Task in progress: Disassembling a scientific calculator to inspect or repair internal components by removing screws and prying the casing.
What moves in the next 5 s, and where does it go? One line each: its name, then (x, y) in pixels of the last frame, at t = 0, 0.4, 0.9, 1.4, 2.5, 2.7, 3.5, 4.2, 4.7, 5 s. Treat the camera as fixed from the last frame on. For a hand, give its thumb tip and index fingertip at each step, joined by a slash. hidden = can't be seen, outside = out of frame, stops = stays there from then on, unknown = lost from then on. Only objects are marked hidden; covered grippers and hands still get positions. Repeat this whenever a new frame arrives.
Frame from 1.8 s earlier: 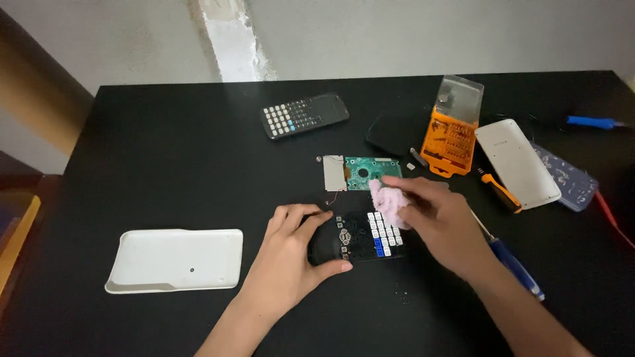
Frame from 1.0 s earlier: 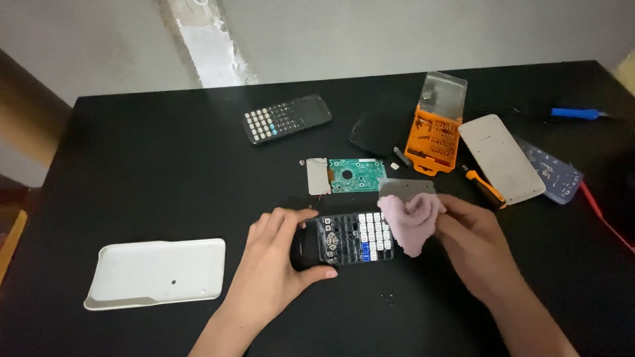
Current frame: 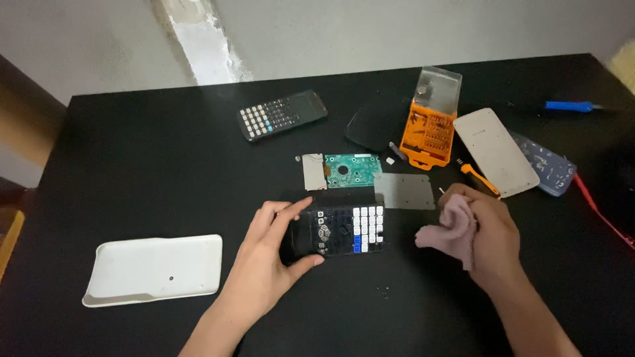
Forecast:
black calculator front casing: (334, 232) (335, 230) (335, 230) (336, 233) (330, 237) (329, 240) (336, 245) stops
pink cloth: (451, 231) (423, 239) (426, 231) (415, 231) (412, 234) (414, 241) (415, 259) (414, 260) (410, 269) hidden
bunch of calculator keys: (359, 230) (359, 229) (359, 228) (360, 231) hidden hidden hidden hidden (382, 260) (376, 255)
left hand: (320, 262)/(310, 199) (319, 260)/(308, 200) (319, 260)/(309, 199) (320, 259)/(310, 204) (401, 262)/(408, 197) (397, 259)/(404, 199) (393, 251)/(402, 218) (383, 245)/(401, 220) (380, 246)/(397, 220) (385, 277)/(383, 212)
right hand: (460, 199)/(450, 218) (398, 246)/(385, 223) (402, 236)/(394, 222) (389, 231)/(386, 226) (389, 238)/(380, 224) (391, 244)/(392, 243) (395, 255)/(398, 255) (397, 253)/(402, 251) (398, 263)/(402, 259) (398, 266)/(402, 261)

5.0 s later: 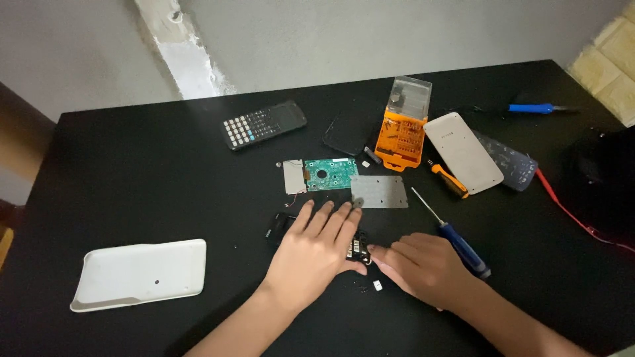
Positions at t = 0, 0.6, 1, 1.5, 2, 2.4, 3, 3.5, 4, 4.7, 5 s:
black calculator front casing: (317, 240) (318, 242) (318, 242) (318, 244) (319, 242) (322, 244) (324, 245) (322, 246) (324, 246) (340, 219) (346, 212)
pink cloth: hidden hidden hidden hidden hidden hidden (394, 258) (392, 258) (392, 258) (421, 234) (423, 226)
left hand: (363, 271)/(357, 210) (369, 284)/(344, 231) (371, 286)/(351, 221) (363, 297)/(350, 240) (368, 299)/(359, 243) (361, 293)/(338, 238) (353, 290)/(332, 223) (333, 286)/(312, 224) (341, 274)/(316, 210) (278, 239)/(284, 214) (286, 213)/(294, 205)
right hand: (373, 260)/(376, 254) (374, 269)/(372, 256) (373, 267)/(369, 255) (380, 268)/(371, 257) (381, 267)/(370, 259) (383, 268)/(374, 261) (386, 269)/(374, 260) (385, 272)/(374, 261) (384, 271)/(372, 261) (400, 232)/(396, 219) (401, 225)/(401, 206)

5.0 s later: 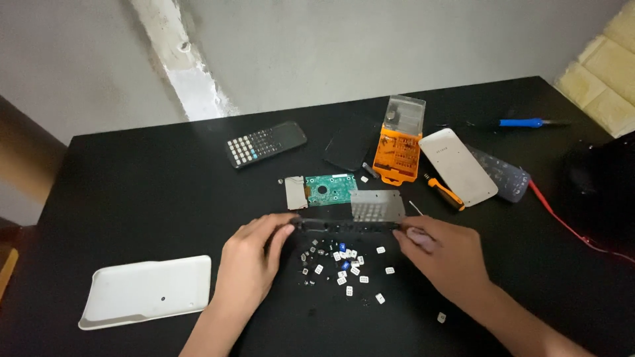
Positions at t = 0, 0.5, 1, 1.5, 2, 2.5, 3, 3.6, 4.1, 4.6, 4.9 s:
black calculator front casing: (345, 226) (342, 227) (347, 262) (348, 272) (418, 261) (476, 286) (430, 278) (396, 275) (444, 286) stops
pink cloth: (420, 238) (410, 232) (417, 265) (427, 263) (509, 309) (554, 348) (497, 332) (467, 322) (521, 339) stops
bunch of calculator keys: (342, 264) (342, 264) (346, 278) (353, 303) (353, 303) (353, 303) (348, 302) (348, 302) (354, 304) (359, 299) (358, 295)
left hand: (288, 228)/(296, 220) (288, 228)/(293, 220) (289, 273)/(294, 260) (290, 282)/(295, 268) (339, 239)/(347, 213) (303, 318)/(303, 280) (305, 312)/(306, 288) (330, 327)/(324, 283) (365, 331)/(370, 287) (359, 298)/(370, 272) (366, 296)/(370, 268)
right hand: (399, 238)/(398, 220) (393, 237)/(388, 220) (398, 269)/(395, 249) (406, 267)/(403, 252) (472, 309)/(473, 294) outside/(533, 336) (461, 311)/(464, 318) (427, 306)/(426, 275) (487, 320)/(489, 333) (488, 329)/(494, 331) (488, 328)/(493, 321)

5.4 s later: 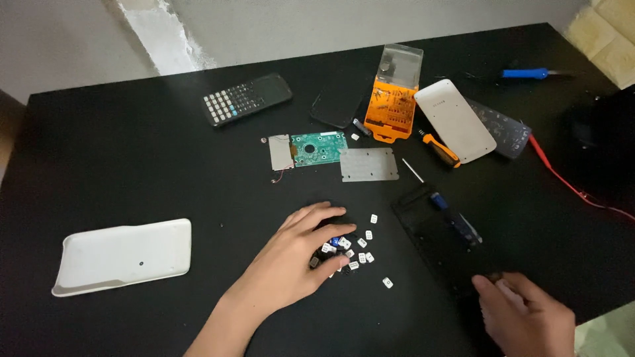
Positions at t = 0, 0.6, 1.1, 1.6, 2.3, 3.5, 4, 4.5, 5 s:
bunch of calculator keys: (342, 251) (344, 249) (344, 248) (345, 247) (350, 243) (344, 248) (341, 253) (329, 258) (328, 250)
left hand: (345, 261)/(354, 230) (356, 261)/(359, 230) (353, 259)/(361, 231) (350, 253)/(359, 229) (366, 250)/(366, 216) (372, 230)/(382, 223) (370, 256)/(374, 242) (347, 255)/(355, 255) (334, 265)/(349, 249)

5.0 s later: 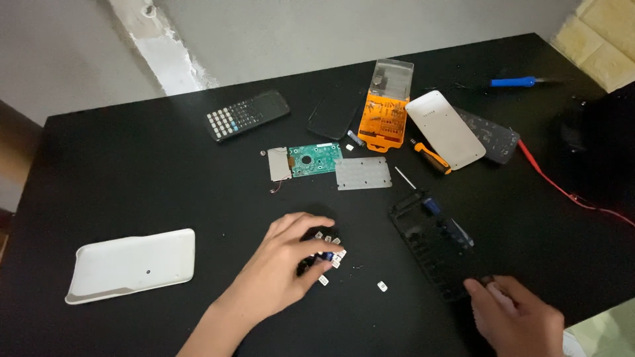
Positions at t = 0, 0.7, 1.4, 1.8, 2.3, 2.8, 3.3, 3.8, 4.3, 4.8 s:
pink cloth: (502, 298) (504, 299) (504, 300) (507, 301) (515, 300) (528, 293) (536, 291) stops
left hand: (328, 269)/(342, 253) (347, 279)/(357, 265) (325, 267)/(339, 254) (351, 289)/(368, 261) (345, 292)/(358, 285) (346, 285)/(372, 261) (379, 296)/(380, 262) (371, 313)/(369, 275) (342, 348)/(342, 306) outside/(291, 321)
right hand: (471, 283)/(477, 283) (470, 285)/(482, 280) (472, 286)/(478, 287) (474, 283)/(482, 288) (480, 280)/(482, 291) (501, 268)/(494, 287) (504, 269)/(506, 290) (510, 268)/(505, 281) (510, 277)/(509, 274) (509, 280)/(508, 271)

